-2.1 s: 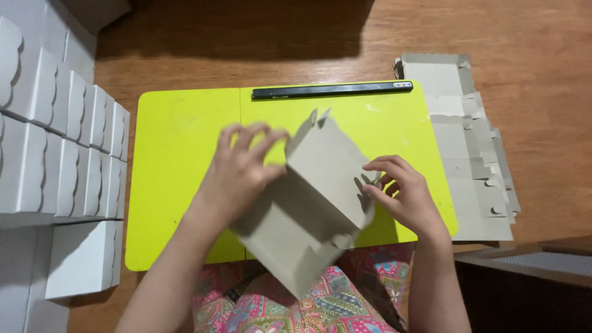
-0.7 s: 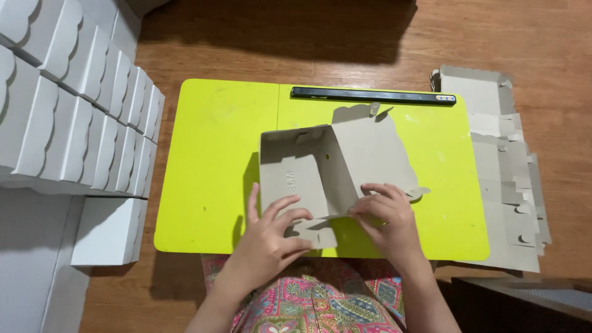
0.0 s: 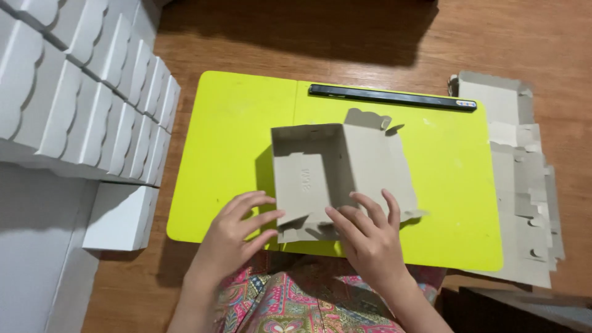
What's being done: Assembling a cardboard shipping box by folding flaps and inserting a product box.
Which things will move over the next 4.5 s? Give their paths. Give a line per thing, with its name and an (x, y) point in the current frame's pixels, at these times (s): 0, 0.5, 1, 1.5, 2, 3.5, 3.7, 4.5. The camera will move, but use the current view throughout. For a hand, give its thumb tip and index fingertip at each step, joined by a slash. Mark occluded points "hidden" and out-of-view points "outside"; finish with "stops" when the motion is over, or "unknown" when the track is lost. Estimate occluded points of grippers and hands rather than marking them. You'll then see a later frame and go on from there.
grey cardboard box with scalloped lid: (342, 178) (343, 168) (347, 160) (351, 160) (356, 159) (341, 168) (341, 169) (334, 166)
left hand: (277, 233)/(282, 214) (300, 226)/(301, 227) (308, 223)/(322, 216) (315, 232)/(316, 227) (344, 210)/(343, 195) (351, 222)/(346, 221) (340, 228)/(337, 225) (393, 224)/(390, 219)
right hand: (340, 221)/(329, 211) (310, 241)/(306, 237) (320, 240)/(317, 234) (318, 217)/(322, 220) (389, 211)/(391, 213) (353, 212)/(359, 211) (358, 217)/(354, 209) (420, 208)/(420, 205)

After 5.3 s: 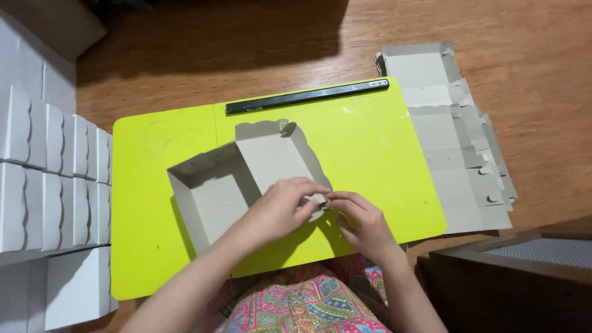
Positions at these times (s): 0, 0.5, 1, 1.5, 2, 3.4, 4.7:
grey cardboard box with scalloped lid: (252, 183) (245, 183) (238, 184) (238, 185) (236, 189) (234, 197) (229, 197)
left hand: (317, 201)/(327, 191) (320, 203)/(324, 200) (310, 206)/(318, 203) (310, 217)/(319, 210) (314, 207)/(320, 203) (311, 204)/(319, 201) (308, 206)/(312, 206)
right hand: (339, 213)/(327, 207) (333, 206)/(330, 209) (323, 210)/(319, 214) (320, 211)/(322, 214) (321, 218)/(318, 210) (318, 210)/(315, 210) (320, 219)/(315, 213)

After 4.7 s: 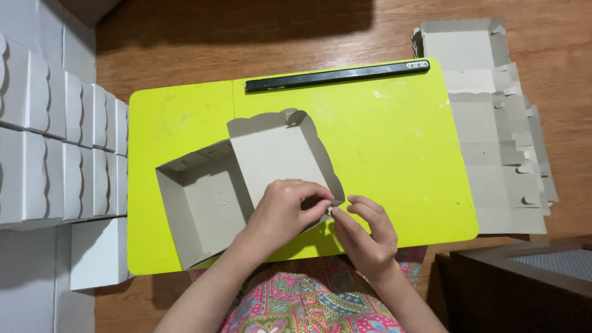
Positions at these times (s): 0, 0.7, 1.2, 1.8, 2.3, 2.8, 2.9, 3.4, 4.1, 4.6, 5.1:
grey cardboard box with scalloped lid: (244, 185) (245, 187) (247, 188) (246, 191) (246, 192) (244, 191) (243, 191) (244, 192) (245, 193) (243, 192) (272, 179)
left hand: (328, 201)/(332, 201) (330, 203)/(335, 201) (330, 204)/(334, 207) (331, 205)/(333, 212) (330, 207)/(331, 213) (331, 207)/(328, 210) (330, 209)/(328, 212) (330, 215)/(332, 212) (326, 219)/(331, 216) (331, 225)/(328, 215) (318, 250)/(317, 238)
right hand: (340, 216)/(335, 209) (333, 215)/(337, 207) (336, 210)/(332, 211) (334, 219)/(330, 213) (335, 216)/(330, 214) (338, 223)/(335, 216) (335, 227)/(336, 219) (331, 229)/(333, 219) (332, 228)/(337, 224) (334, 226)/(336, 224) (334, 245)/(343, 244)

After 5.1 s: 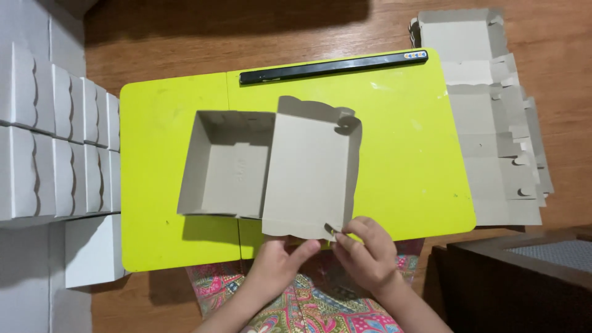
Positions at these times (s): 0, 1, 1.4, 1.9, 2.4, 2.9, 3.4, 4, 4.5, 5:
grey cardboard box with scalloped lid: (270, 171) (267, 151) (267, 147) (263, 149) stops
left hand: (318, 243)/(316, 231) (284, 245)/(260, 230) (281, 240)/(256, 217) (281, 241)/(256, 214) (279, 237)/(256, 218) (282, 239)/(260, 221) (281, 238)/(257, 220) (279, 238)/(256, 223) (280, 237)/(260, 224) (280, 236)/(263, 226)
right hand: (333, 238)/(343, 236) (293, 242)/(299, 240) (293, 239)/(292, 240) (289, 233)/(287, 231) (287, 236)/(285, 234) (293, 233)/(290, 235) (289, 234)/(286, 236) (281, 241)/(280, 236) (283, 239)/(281, 240) (287, 233)/(284, 233)

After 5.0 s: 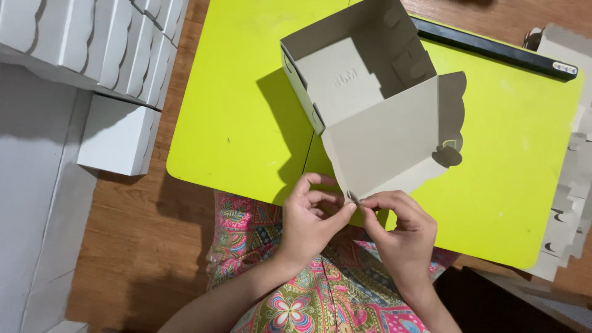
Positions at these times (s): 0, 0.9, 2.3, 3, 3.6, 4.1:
grey cardboard box with scalloped lid: (374, 102) (377, 105) (359, 111) (339, 107) (341, 103) (339, 100)
left hand: (354, 205)/(336, 187) (337, 205)/(336, 192) (323, 213)/(318, 207) (378, 208)/(372, 204) (379, 204)/(381, 195) (365, 199)/(369, 193)
right hand: (363, 206)/(363, 205) (361, 204)/(366, 192) (424, 187)/(427, 172) (373, 200)/(373, 201) (365, 196)/(370, 200) (362, 195)/(367, 199)

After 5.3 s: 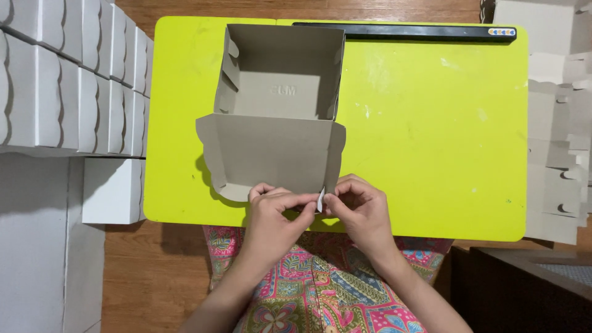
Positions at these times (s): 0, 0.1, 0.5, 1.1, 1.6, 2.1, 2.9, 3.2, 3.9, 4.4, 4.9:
grey cardboard box with scalloped lid: (276, 117) (276, 117) (272, 115) (268, 118) (271, 113) (274, 114) (314, 150) (348, 156) (365, 190) (356, 183) (356, 155)
left hand: (314, 204)/(319, 199) (313, 207)/(319, 198) (311, 203)/(314, 195) (310, 203)/(317, 195) (315, 199)/(316, 185) (321, 192)/(324, 185) (214, 237)/(211, 214) (253, 179)/(250, 151) (286, 158)/(275, 127) (348, 117)/(346, 103) (302, 118)/(267, 83)
right hand: (325, 197)/(330, 201) (323, 197)/(329, 201) (319, 198)/(321, 199) (315, 201)/(320, 202) (321, 201)/(331, 204) (344, 193)/(353, 195) (405, 199)/(412, 207) (465, 158)/(457, 147) (431, 92)/(405, 52) (442, 176)/(461, 170) (409, 115)/(409, 71)

